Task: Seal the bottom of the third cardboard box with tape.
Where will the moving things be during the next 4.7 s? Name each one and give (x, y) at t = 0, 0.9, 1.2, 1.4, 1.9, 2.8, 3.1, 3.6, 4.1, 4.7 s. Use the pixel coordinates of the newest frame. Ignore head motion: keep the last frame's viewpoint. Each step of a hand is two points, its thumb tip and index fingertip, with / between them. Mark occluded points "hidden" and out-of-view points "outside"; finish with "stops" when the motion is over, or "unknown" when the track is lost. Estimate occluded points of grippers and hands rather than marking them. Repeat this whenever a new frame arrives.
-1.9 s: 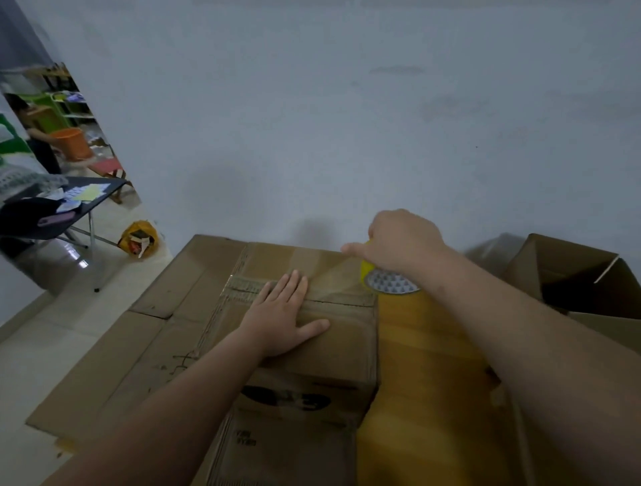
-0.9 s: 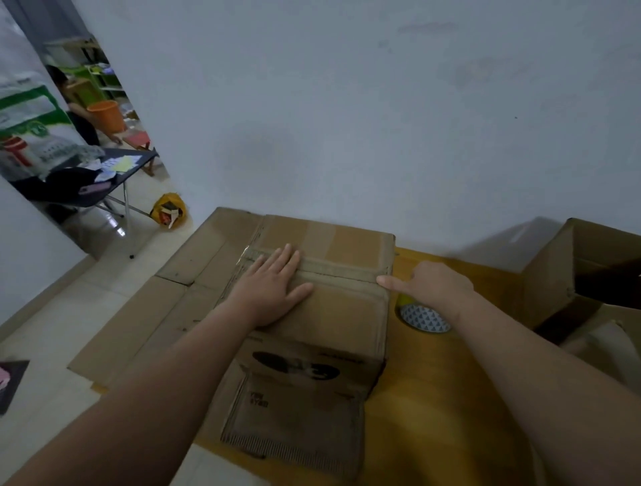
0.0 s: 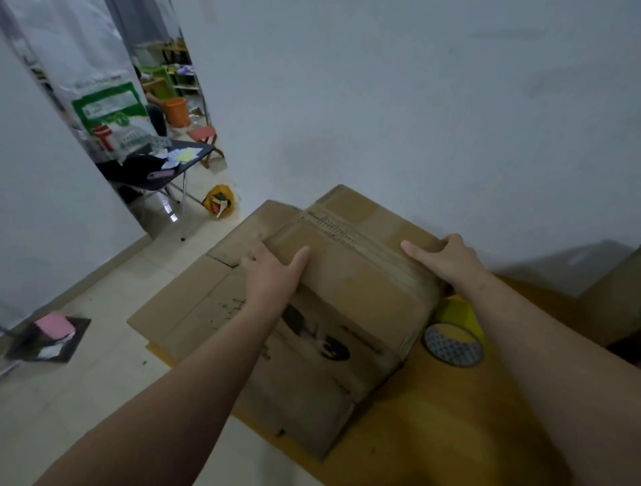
taped cardboard box with black logo: (339, 291) (343, 275) (340, 272) (340, 273) (339, 277) (327, 259) (284, 260) (285, 262) (298, 243) (287, 247)
yellow tape roll: (455, 334) (455, 334) (455, 334) (455, 334) (312, 366) (262, 334) stops
black-handled scissors: hidden hidden hidden hidden hidden hidden (411, 251) (411, 251) (419, 252) (420, 195)
left hand: (308, 244)/(256, 229) (339, 260)/(346, 237) (348, 290)/(356, 260) (298, 284)/(296, 278) (313, 324)/(301, 352) (274, 253)/(271, 244) (239, 250)/(236, 242) (358, 241)/(365, 226) (390, 213)/(392, 206) (373, 225)/(377, 192)
right hand: (402, 243)/(441, 244) (385, 280)/(403, 261) (370, 274)/(379, 248) (324, 291)/(330, 258) (316, 302)/(329, 263) (346, 271)/(372, 253) (297, 263)/(319, 245) (390, 267)/(393, 264) (399, 258)/(405, 243) (409, 196)/(436, 181)

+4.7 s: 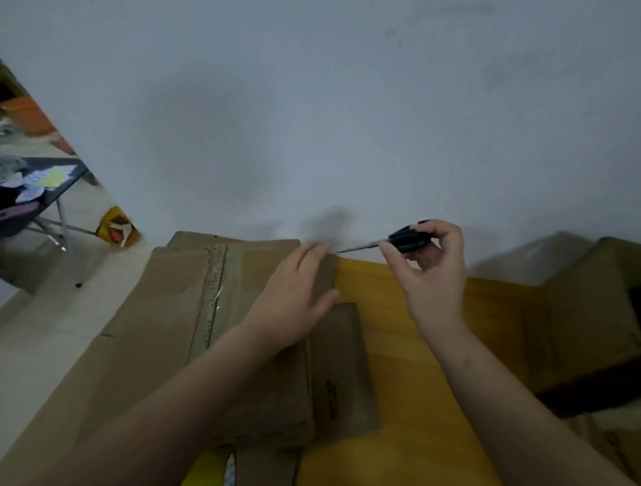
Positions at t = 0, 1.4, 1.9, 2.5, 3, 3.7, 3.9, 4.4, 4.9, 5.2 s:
taped cardboard box with black logo: (220, 336) (218, 360) stops
yellow tape roll: (210, 470) outside outside outside outside outside outside outside outside outside
black-handled scissors: (396, 240) (244, 472) (207, 393) outside outside outside outside outside outside outside
left hand: (339, 286)/(333, 237) (196, 461)/(184, 441) (199, 471)/(194, 454) outside outside (191, 485)/(193, 480) outside outside outside outside
right hand: (382, 244)/(415, 223) outside/(252, 436) (200, 422)/(216, 372) outside outside outside outside outside outside outside

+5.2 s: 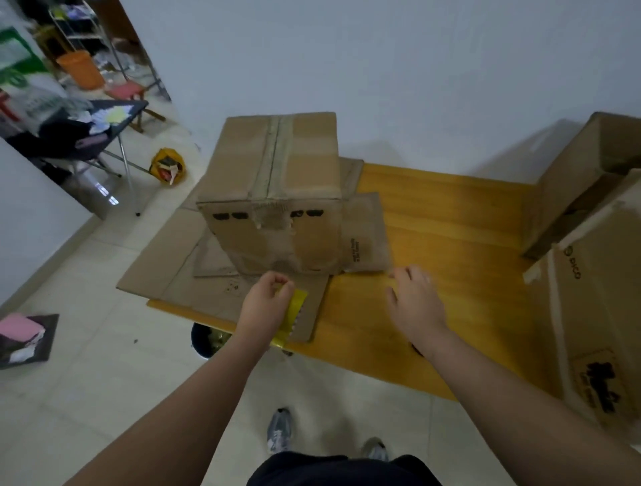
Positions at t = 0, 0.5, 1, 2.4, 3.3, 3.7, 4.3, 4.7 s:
yellow tape roll: (291, 316) (220, 253) (219, 249) (240, 189) (236, 201) (243, 205) (248, 202) (249, 206)
left hand: (290, 278)/(290, 283) (226, 223)/(220, 236) (222, 221)/(222, 232) (164, 176)/(162, 188) (177, 200)/(175, 213) (208, 213)/(211, 235) (185, 180)/(201, 196) (199, 216)/(218, 218)
right hand: (389, 284)/(390, 274) (255, 184)/(254, 168) (275, 244)/(283, 194) (231, 199)/(235, 153) (219, 168)/(233, 183) (220, 171)/(236, 186) (225, 172)/(238, 184) (225, 174)/(238, 187)

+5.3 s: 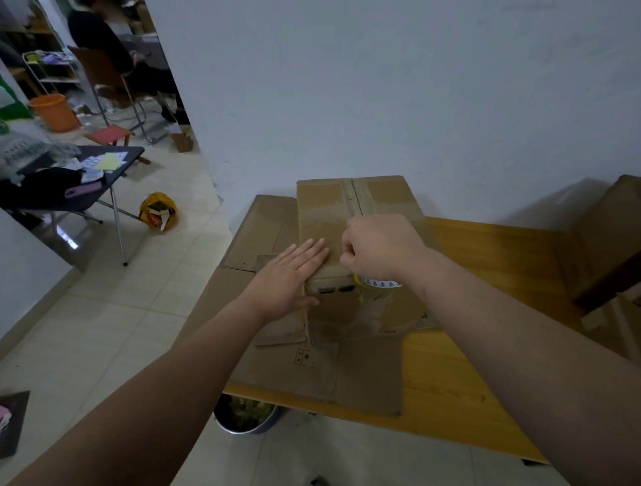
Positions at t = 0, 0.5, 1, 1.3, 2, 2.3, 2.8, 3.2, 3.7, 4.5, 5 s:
yellow tape roll: (379, 277) (382, 269) (425, 247) (441, 260) (448, 251) (466, 235) (484, 260) (483, 252) (499, 284) (475, 296) (425, 341)
left hand: (321, 297)/(325, 243) (326, 297)/(319, 269) (323, 304)/(313, 265) (340, 296)/(324, 250) (385, 295)/(363, 245) (381, 294)/(363, 248) (416, 295)/(393, 245) (407, 303)/(402, 255) (400, 304)/(398, 259) (356, 295)/(352, 261) (322, 265)/(337, 238)
right hand: (345, 244)/(355, 256) (353, 235)/(342, 235) (393, 216)/(399, 221) (404, 231)/(405, 240) (433, 229)/(434, 232) (437, 198)/(478, 219) (452, 229)/(490, 241) (452, 211)/(479, 238) (445, 260)/(491, 265) (443, 262)/(435, 257) (426, 295)/(411, 284)

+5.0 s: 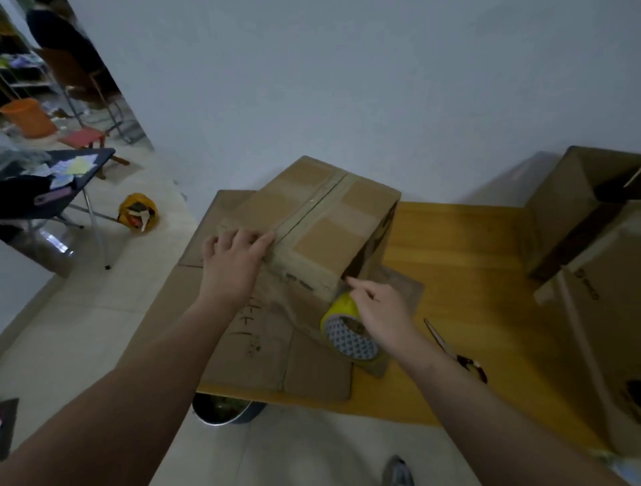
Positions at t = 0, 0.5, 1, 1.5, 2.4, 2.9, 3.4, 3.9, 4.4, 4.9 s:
taped cardboard box with black logo: (316, 235) (316, 237) (316, 237) (316, 237) (341, 243) (432, 249) (442, 242) stops
yellow tape roll: (350, 328) (352, 323) (368, 321) (365, 321) (365, 316) (373, 303) (379, 304) (375, 323) (387, 323) (379, 327)
black-handled scissors: (458, 358) (458, 358) (453, 359) (458, 336) (419, 190) (522, 237) (380, 239) (378, 246) (460, 311) (420, 301)
left hand: (251, 258)/(267, 230) (348, 313)/(339, 319) (380, 331)/(386, 336) (360, 299)/(319, 312) (347, 279)/(308, 266) (387, 268)/(363, 252) (380, 282)/(357, 273) (375, 290)/(366, 291) (372, 289)/(374, 293) (367, 289)/(370, 290)
right hand: (349, 282)/(340, 272) (367, 287)/(354, 291) (457, 371)/(458, 365) (457, 351)/(459, 330) (413, 205)/(422, 192) (520, 250)/(532, 231) (383, 248)/(381, 231) (382, 250)/(378, 232) (446, 332)/(447, 312) (410, 311)/(410, 310)

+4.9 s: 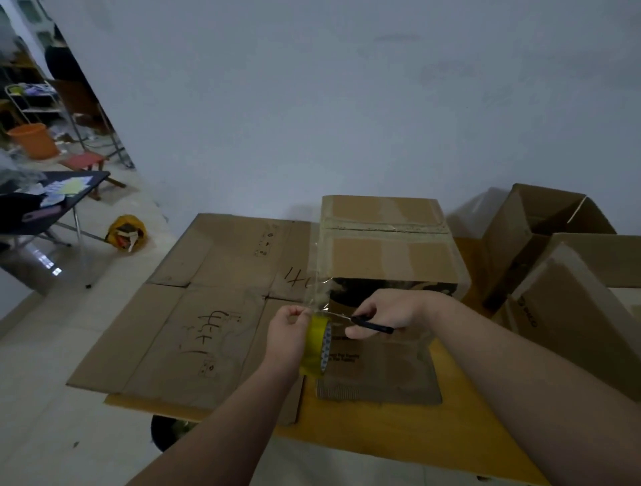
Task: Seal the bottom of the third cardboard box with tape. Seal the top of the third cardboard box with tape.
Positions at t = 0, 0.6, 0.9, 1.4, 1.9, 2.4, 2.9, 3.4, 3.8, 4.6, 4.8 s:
yellow tape roll: (317, 345) (312, 344) (312, 348) (286, 384) (359, 382) (435, 378) (457, 371) (475, 378) (463, 353) hidden hidden
black-handled scissors: (354, 320) (354, 317) (355, 321) (352, 333) (485, 403) hidden hidden hidden (504, 382) hidden hidden
left hand: (308, 307)/(310, 309) (311, 308)/(309, 309) (313, 310)/(310, 312) (289, 349)/(284, 351) (356, 352)/(354, 353) (429, 365)/(428, 349) (446, 350)/(440, 335) (468, 356)/(463, 347) (468, 367)/(470, 345) (391, 274)/(392, 262) (330, 248)/(298, 242)
right hand: (340, 329)/(349, 330) (345, 330)/(349, 330) (345, 343)/(353, 333) (338, 350)/(348, 338) (485, 411)/(495, 415) (434, 353)/(434, 335) (452, 341)/(455, 324) (461, 348)/(454, 333) (486, 393)/(491, 407) (447, 280)/(470, 273) (430, 255)/(473, 265)

